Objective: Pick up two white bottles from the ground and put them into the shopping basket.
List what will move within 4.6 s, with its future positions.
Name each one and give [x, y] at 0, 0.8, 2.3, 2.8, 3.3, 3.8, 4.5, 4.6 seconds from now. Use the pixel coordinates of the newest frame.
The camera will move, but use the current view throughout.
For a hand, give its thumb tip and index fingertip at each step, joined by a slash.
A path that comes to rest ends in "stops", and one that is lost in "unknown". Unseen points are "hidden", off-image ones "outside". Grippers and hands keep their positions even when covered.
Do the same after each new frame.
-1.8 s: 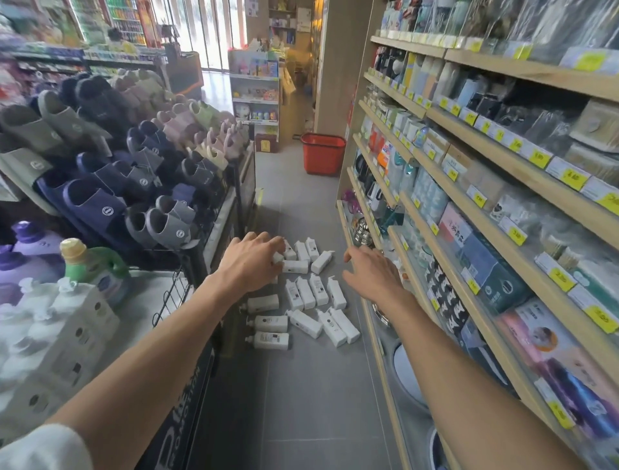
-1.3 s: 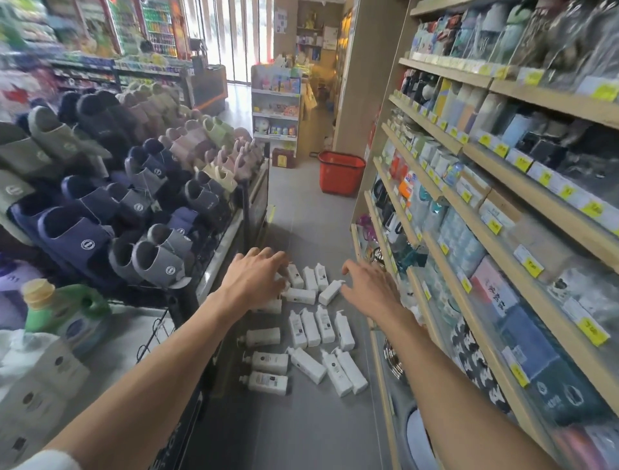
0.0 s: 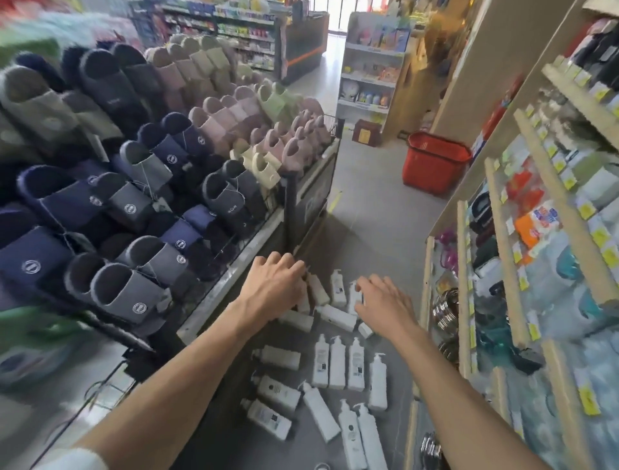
white pump bottle: [268, 419] [268, 419] [266, 417] [265, 420] [258, 420] [255, 385] [196, 389] [178, 392]
white pump bottle: [320, 413] [320, 413] [317, 410] [318, 410] [317, 413] [324, 390] [315, 365] [305, 361]
left hand: [302, 283]/[303, 266] [280, 317]/[276, 307] [271, 409]/[262, 423] [273, 405]/[264, 422] [268, 414]/[248, 421] [267, 394]/[247, 382] [212, 399]/[178, 380] [198, 400]/[160, 383]
right hand: [362, 299]/[360, 290] [323, 327]/[325, 317] [310, 408]/[320, 397] [307, 414]/[318, 401] [309, 414]/[319, 402] [312, 391]/[329, 375] [297, 377]/[322, 352] [288, 373]/[313, 346]

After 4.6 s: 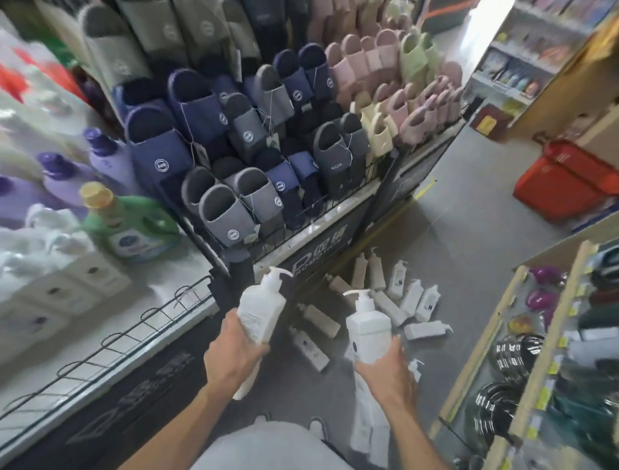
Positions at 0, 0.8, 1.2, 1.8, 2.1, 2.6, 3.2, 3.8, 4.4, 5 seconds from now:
white pump bottle: [254, 329] outside outside hidden hidden hidden hidden hidden hidden hidden
white pump bottle: [372, 352] [254, 341] outside outside outside outside hidden hidden hidden outside
left hand: [271, 345]/[242, 315] outside outside unknown
right hand: [356, 358]/[388, 343] [239, 367]/[252, 327] outside outside outside unknown

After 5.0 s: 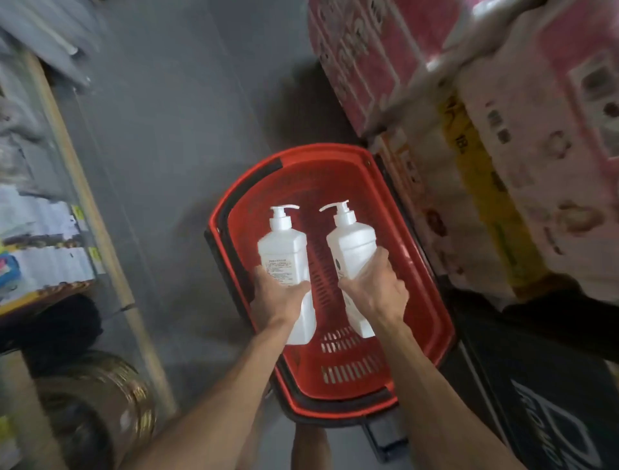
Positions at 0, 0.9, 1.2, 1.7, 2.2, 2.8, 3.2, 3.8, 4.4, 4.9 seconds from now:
white pump bottle: [287, 279] [294, 256] [299, 253] [299, 251] [303, 246] [315, 265] [315, 265] hidden hidden hidden
white pump bottle: [357, 274] [336, 255] [331, 250] [330, 244] [325, 236] [332, 248] [332, 248] [332, 248] hidden hidden
left hand: [307, 281]/[274, 274] [308, 253]/[284, 253] [311, 249]/[289, 250] [312, 247]/[289, 248] [315, 246]/[301, 244] [374, 242]/[387, 195] outside unknown
right hand: [334, 273]/[372, 257] [321, 253]/[341, 238] [318, 248]/[340, 233] [323, 246]/[337, 231] [320, 237]/[339, 225] [406, 251]/[425, 222] outside unknown

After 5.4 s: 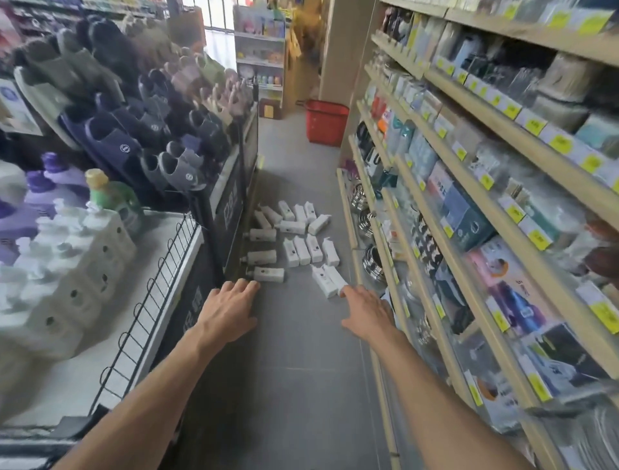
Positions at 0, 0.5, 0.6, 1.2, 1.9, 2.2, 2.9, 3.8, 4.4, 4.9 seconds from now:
white pump bottle: [267, 274] [267, 274] [267, 274] [267, 274] [267, 274] [267, 274] [267, 274] [268, 281] [263, 272] [259, 217]
white pump bottle: [260, 257] [260, 257] [260, 257] [260, 257] [260, 257] [260, 257] [260, 257] [259, 256] [263, 252] [271, 200]
left hand: [257, 316]/[258, 279] [281, 243]/[280, 218] [281, 229]/[281, 207] [266, 183]/[265, 168] [271, 167]/[269, 159] [270, 171]/[266, 165] [262, 223]/[254, 229] [266, 271]/[264, 284] [263, 263]/[257, 275] [262, 211]/[252, 217]
right hand: [343, 318]/[344, 292] [345, 242]/[345, 227] [345, 228]/[344, 214] [314, 177]/[311, 167] [304, 158]/[299, 154] [295, 168]/[290, 162] [274, 216]/[268, 209] [263, 260]/[257, 251] [264, 255]/[262, 248] [274, 203]/[274, 195]

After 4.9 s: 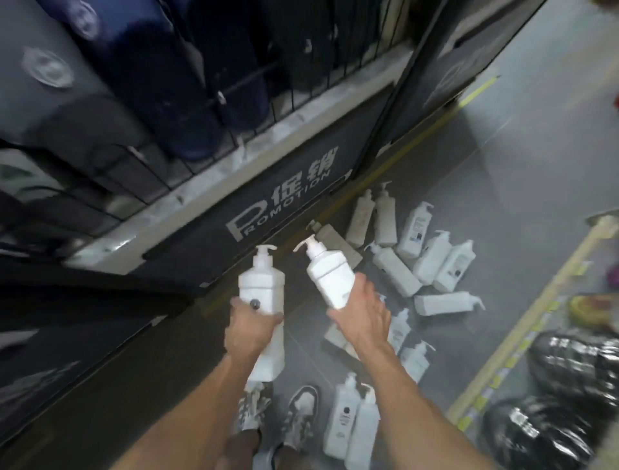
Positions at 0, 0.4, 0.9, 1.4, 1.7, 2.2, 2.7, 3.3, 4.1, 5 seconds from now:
white pump bottle: [262, 320] [209, 357] outside hidden hidden hidden hidden hidden hidden hidden
white pump bottle: [339, 288] [411, 377] outside [79, 442] outside hidden hidden hidden hidden hidden
left hand: [281, 314]/[246, 308] [238, 379]/[186, 316] outside unknown
right hand: [330, 313]/[356, 284] [380, 438]/[456, 352] outside/[475, 447] outside/[89, 319] outside unknown

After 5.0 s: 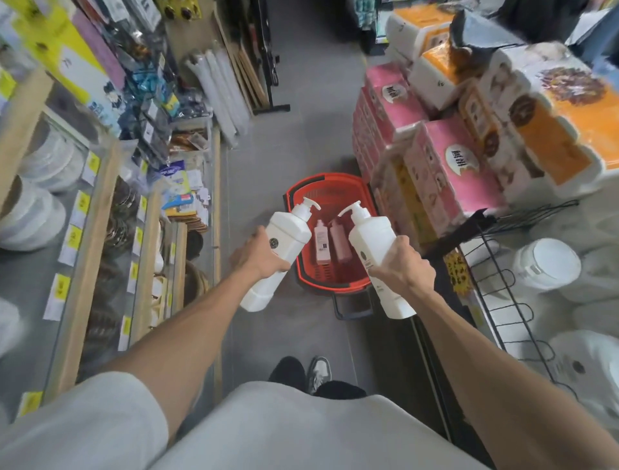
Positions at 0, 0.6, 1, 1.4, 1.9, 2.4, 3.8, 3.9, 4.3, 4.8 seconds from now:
white pump bottle: [276, 257] [289, 179] [302, 176] [315, 197] [318, 217] [315, 236] [314, 235] [314, 235] [315, 240] [315, 240]
white pump bottle: [380, 262] [369, 207] [363, 202] [355, 212] [347, 230] [339, 241] [331, 238] stops
left hand: [287, 264]/[265, 240] [297, 188]/[283, 168] [311, 182]/[295, 170] [324, 201]/[309, 192] [325, 220]/[312, 215] [323, 235]/[308, 234] [321, 233]/[307, 232] [321, 233]/[308, 231] [324, 219]/[326, 207] [359, 172]/[369, 164]
right hand: [368, 268]/[395, 247] [355, 200]/[380, 190] [348, 189]/[373, 183] [342, 202]/[362, 196] [339, 224]/[354, 218] [333, 236]/[345, 231] [321, 234]/[336, 231] [322, 233]/[336, 230] [333, 220]/[341, 210] [380, 188]/[387, 182]

